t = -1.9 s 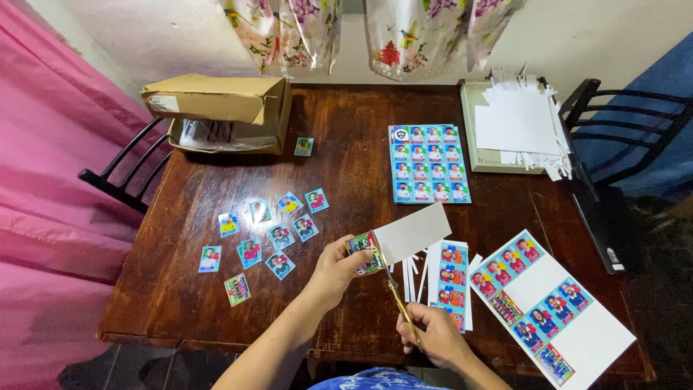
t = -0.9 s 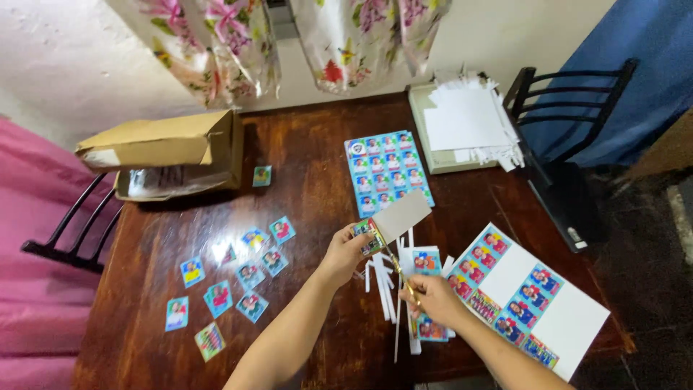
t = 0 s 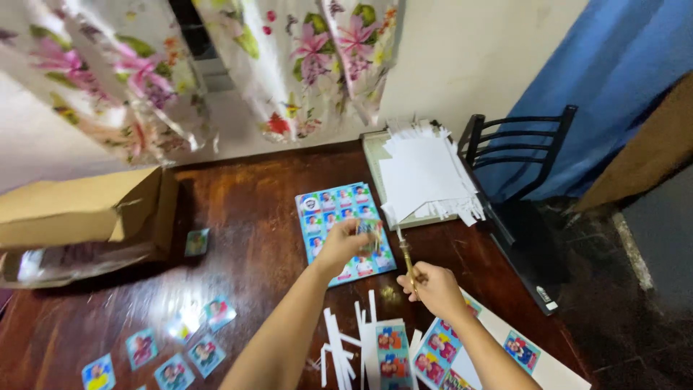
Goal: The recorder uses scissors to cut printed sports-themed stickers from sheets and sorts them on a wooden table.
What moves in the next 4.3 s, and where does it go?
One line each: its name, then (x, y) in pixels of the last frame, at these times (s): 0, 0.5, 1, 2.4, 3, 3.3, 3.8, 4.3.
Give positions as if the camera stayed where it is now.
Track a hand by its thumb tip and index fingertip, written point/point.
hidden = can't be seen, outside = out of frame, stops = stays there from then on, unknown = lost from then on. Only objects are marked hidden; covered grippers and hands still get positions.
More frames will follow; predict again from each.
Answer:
gold-handled scissors: (405, 249) (336, 294) (315, 389) outside (323, 387) (324, 384) (321, 374) (323, 367)
green team photo sticker: (368, 235) (296, 345) (259, 359) (268, 345) stops
left hand: (374, 236)/(378, 230) (295, 357)/(301, 349) (262, 359)/(268, 350) (272, 346)/(276, 339) stops
right hand: (400, 281)/(410, 289) (325, 353)/(333, 345) outside outside outside outside outside outside

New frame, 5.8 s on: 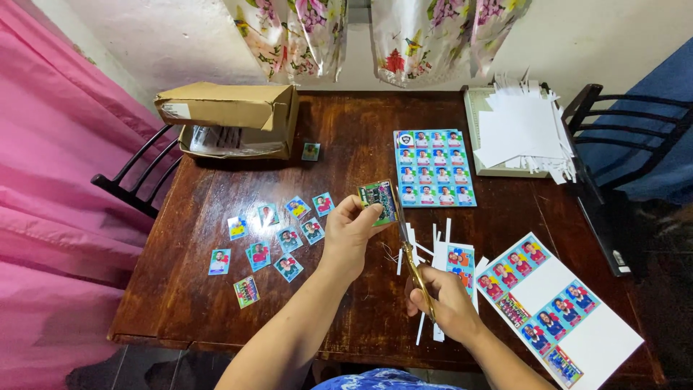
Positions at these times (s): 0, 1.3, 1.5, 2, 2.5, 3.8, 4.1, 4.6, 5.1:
gold-handled scissors: (409, 255) (410, 252) (410, 252) (408, 252) (409, 252) (467, 332) (485, 334) (497, 307) (491, 299)
green team photo sticker: (378, 203) (378, 204) (378, 204) (377, 206) (380, 206) (263, 240) (260, 223) stops
strip of orange-jersey player stickers: (460, 270) (460, 270) (460, 270) (460, 270) (460, 270) (460, 270) (460, 270) (460, 270) (472, 279)
left hand: (379, 205)/(375, 209) (379, 205)/(375, 211) (379, 206)/(373, 212) (378, 206)/(373, 212) (379, 206)/(375, 211) (264, 244)/(252, 239) (319, 252)/(314, 245) (454, 343)/(459, 307) (450, 323)/(454, 313)
right hand: (414, 292)/(413, 298) (411, 292)/(416, 298) (411, 293)/(416, 300) (405, 291)/(415, 300) (405, 291)/(415, 301) (467, 363)/(472, 366) (475, 358)/(479, 368) (495, 304)/(488, 313) (489, 303)/(480, 315)

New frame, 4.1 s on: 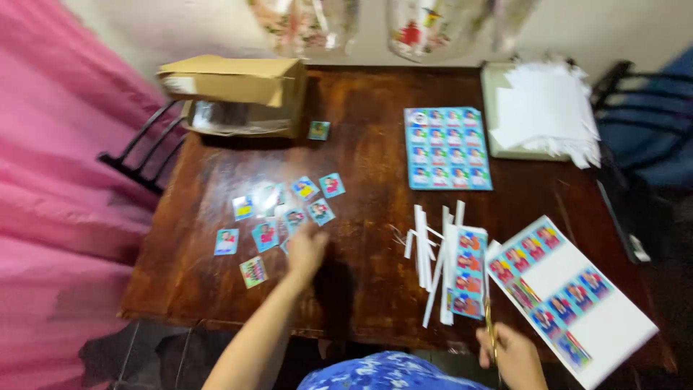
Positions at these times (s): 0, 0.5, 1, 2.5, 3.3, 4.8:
gold-handled scissors: (488, 316) (501, 290) (496, 282) (438, 256) (435, 258) (427, 251)
strip of orange-jersey player stickers: (469, 273) (469, 273) (471, 262) (346, 208) (353, 214) (349, 214)
left hand: (322, 234)/(317, 226) (457, 325)/(463, 289) (454, 305)/(457, 295) (397, 207)/(398, 203) (410, 211)/(411, 208) (403, 211)/(404, 206)
right hand: (477, 339)/(481, 349) (499, 287)/(492, 295) (493, 286)/(484, 298) (432, 294)/(432, 289) (437, 295)/(428, 294) (424, 290)/(430, 298)

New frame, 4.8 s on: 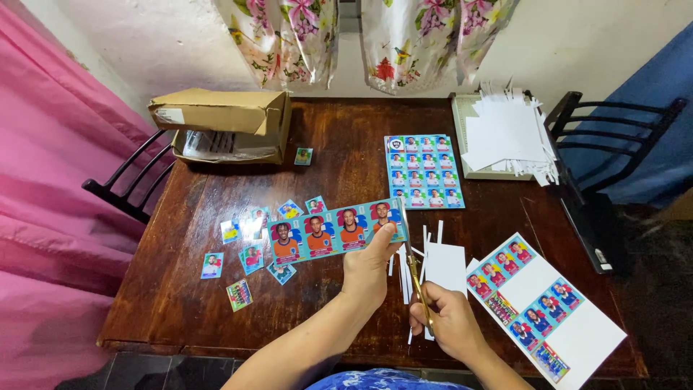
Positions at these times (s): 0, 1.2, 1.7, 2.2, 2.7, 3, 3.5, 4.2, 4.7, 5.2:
gold-handled scissors: (413, 266) (458, 213) (412, 273) (406, 275) (404, 273) (405, 272) (405, 272) (403, 267) (403, 269) (418, 259)
strip of orange-jersey player stickers: (337, 231) (374, 221) (369, 184) (361, 183) (357, 180) (358, 182) (360, 181) (361, 177) (364, 176) (369, 180)
left hand: (388, 228)/(389, 223) (410, 270)/(412, 256) (377, 227)/(380, 220) (377, 227)/(379, 219) (373, 226)/(376, 218) (372, 226)/(375, 217) (375, 225)/(376, 216) (373, 222)/(374, 213) (375, 222)/(376, 211) (378, 228)/(378, 215)
right hand: (410, 305)/(416, 314) (431, 255)/(437, 252) (410, 317)/(408, 313) (407, 321)/(404, 317) (407, 320)/(406, 318) (405, 318)/(409, 320) (405, 317)/(411, 322) (400, 310)/(408, 317) (396, 306)/(407, 315) (410, 301)/(410, 305)

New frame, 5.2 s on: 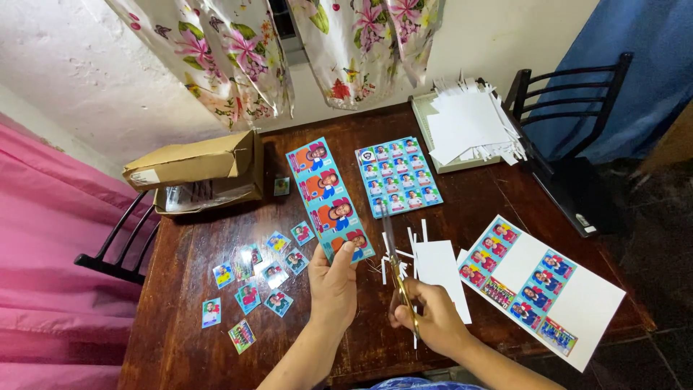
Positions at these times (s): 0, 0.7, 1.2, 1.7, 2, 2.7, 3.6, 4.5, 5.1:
gold-handled scissors: (395, 268) (340, 235) (355, 313) (303, 301) (298, 301) (298, 299) (303, 301) (299, 288) (311, 240)
strip of orange-jersey player stickers: (330, 202) (297, 296) (251, 295) (251, 283) (247, 286) (253, 286) (252, 290) (245, 295) (258, 295)
left hand: (349, 246)/(347, 233) (324, 308)/(325, 308) (270, 297)/(272, 284) (269, 284)/(271, 274) (265, 286)/(266, 275) (271, 286)/(271, 276) (268, 289)/(271, 280) (269, 283)/(273, 278) (261, 302)/(270, 290)
right hand: (394, 311)/(398, 314) (351, 282)/(354, 274) (359, 350)/(364, 349) (308, 332)/(321, 336) (305, 330)/(318, 336) (302, 326)/(319, 334) (311, 329)/(320, 337) (303, 310)/(316, 316) (309, 278)/(313, 278)

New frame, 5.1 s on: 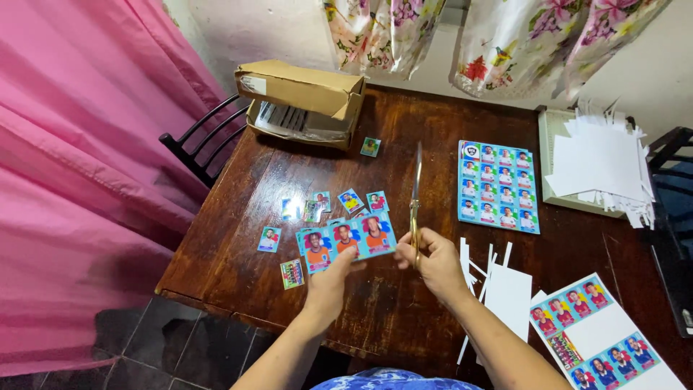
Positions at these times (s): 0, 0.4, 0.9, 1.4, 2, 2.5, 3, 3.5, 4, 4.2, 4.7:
gold-handled scissors: (415, 209) (377, 281) (364, 272) (364, 272) (363, 272) (361, 269) (352, 264) (352, 253) (383, 204) (386, 248) (371, 261)
strip of orange-jersey player stickers: (346, 241) (335, 234) (333, 240) (332, 241) (333, 241) (328, 241) (307, 244) (303, 234) (343, 237) (324, 225) (353, 218)
left hand: (349, 249)/(357, 240) (338, 243)/(338, 231) (334, 248)/(333, 237) (334, 249)/(333, 238) (335, 249)/(334, 239) (331, 248)/(331, 238) (324, 246)/(323, 237) (317, 235)/(316, 230) (330, 246)/(333, 244) (319, 235)/(323, 230) (342, 230)/(345, 227)
right hand: (400, 245)/(400, 246) (382, 322)/(386, 318) (368, 305)/(373, 310) (368, 304)/(375, 311) (366, 304)/(374, 310) (366, 302)/(372, 311) (358, 299)/(366, 307) (347, 272)/(355, 281) (373, 244)/(375, 240) (385, 273)/(385, 279) (374, 298)/(377, 301)

